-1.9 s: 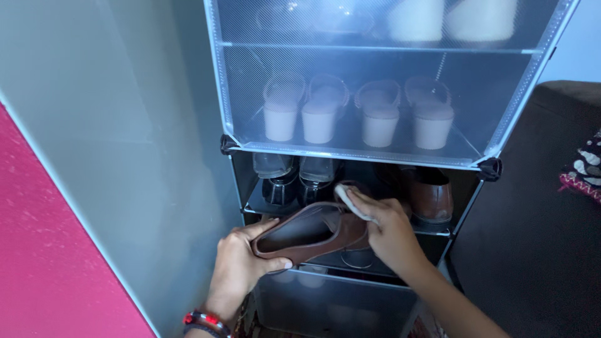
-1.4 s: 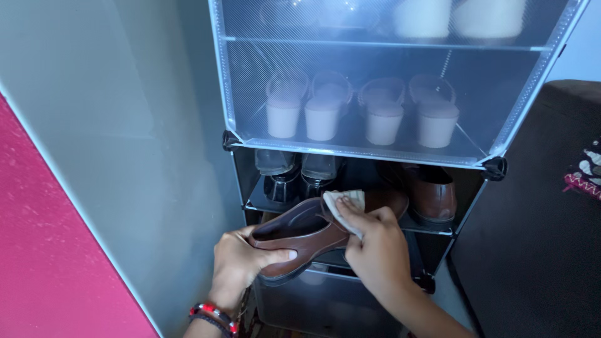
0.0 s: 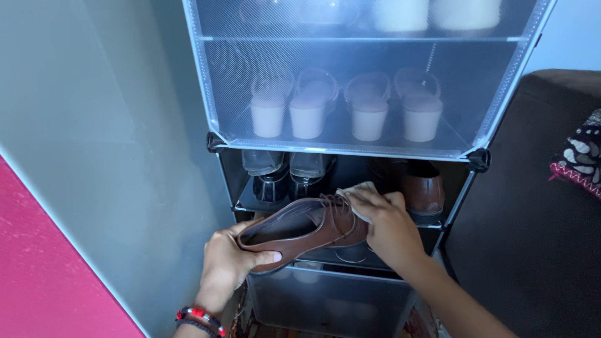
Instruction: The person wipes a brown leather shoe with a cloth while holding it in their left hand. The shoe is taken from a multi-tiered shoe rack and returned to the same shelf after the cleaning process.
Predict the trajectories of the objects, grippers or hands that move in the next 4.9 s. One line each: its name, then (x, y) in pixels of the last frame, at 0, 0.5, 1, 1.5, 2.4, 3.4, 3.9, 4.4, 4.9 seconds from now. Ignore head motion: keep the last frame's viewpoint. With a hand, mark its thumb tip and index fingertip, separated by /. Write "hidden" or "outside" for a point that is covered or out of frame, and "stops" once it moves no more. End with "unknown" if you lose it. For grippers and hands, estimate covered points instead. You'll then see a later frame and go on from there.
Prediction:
small white cloth: (358, 195) (348, 199) (337, 198) (358, 201) (338, 210) (334, 189) (354, 192) (373, 188) (354, 202)
left hand: (278, 259)/(265, 223) (280, 260)/(265, 225) (275, 260)/(264, 226) (278, 258)/(264, 229) (279, 261)/(269, 225) (276, 237)/(266, 231) (277, 229)/(269, 225) (288, 242)/(267, 228) (298, 263)/(273, 233)
right hand: (369, 224)/(347, 198) (361, 220)/(340, 199) (355, 214)/(335, 201) (374, 211)/(353, 195) (352, 224)/(332, 208) (350, 224)/(328, 193) (365, 233)/(346, 192) (389, 218)/(369, 182) (329, 224)/(360, 200)

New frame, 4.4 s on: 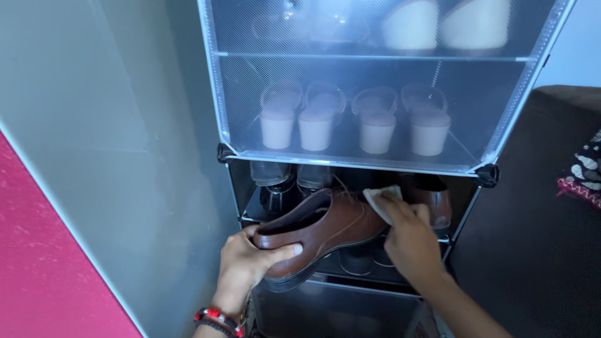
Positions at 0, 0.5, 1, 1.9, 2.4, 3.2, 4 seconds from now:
brown leather lace-up shoe: (329, 227) (326, 235) (331, 233) (337, 233) (334, 230) (333, 232) (347, 233)
small white cloth: (380, 199) (362, 213) (370, 242) (387, 305) (376, 244) (363, 256) (371, 255)
left hand: (296, 251)/(274, 236) (305, 272)/(281, 241) (302, 274)/(287, 236) (292, 272)/(279, 231) (284, 255)/(274, 213) (329, 243)/(313, 240) (321, 229)/(298, 218)
right hand: (395, 229)/(376, 193) (337, 234)/(368, 211) (345, 223)/(354, 226) (358, 295)/(381, 292) (365, 257)/(366, 194) (353, 266)/(358, 205) (359, 262)/(366, 202)

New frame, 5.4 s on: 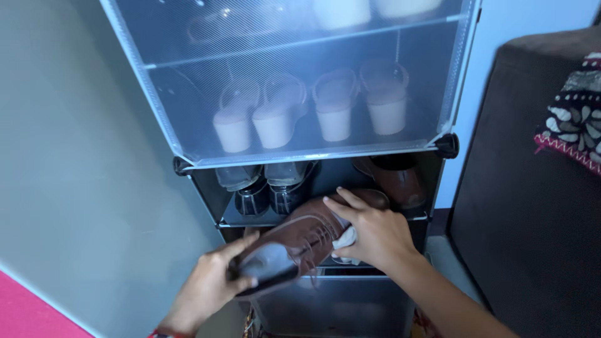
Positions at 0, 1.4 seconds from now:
brown leather lace-up shoe: (308, 239) (350, 176)
small white cloth: (345, 242) (397, 240)
left hand: (257, 284)/(257, 229) (359, 181)/(326, 168)
right hand: (341, 258)/(326, 200) (400, 245)/(408, 224)

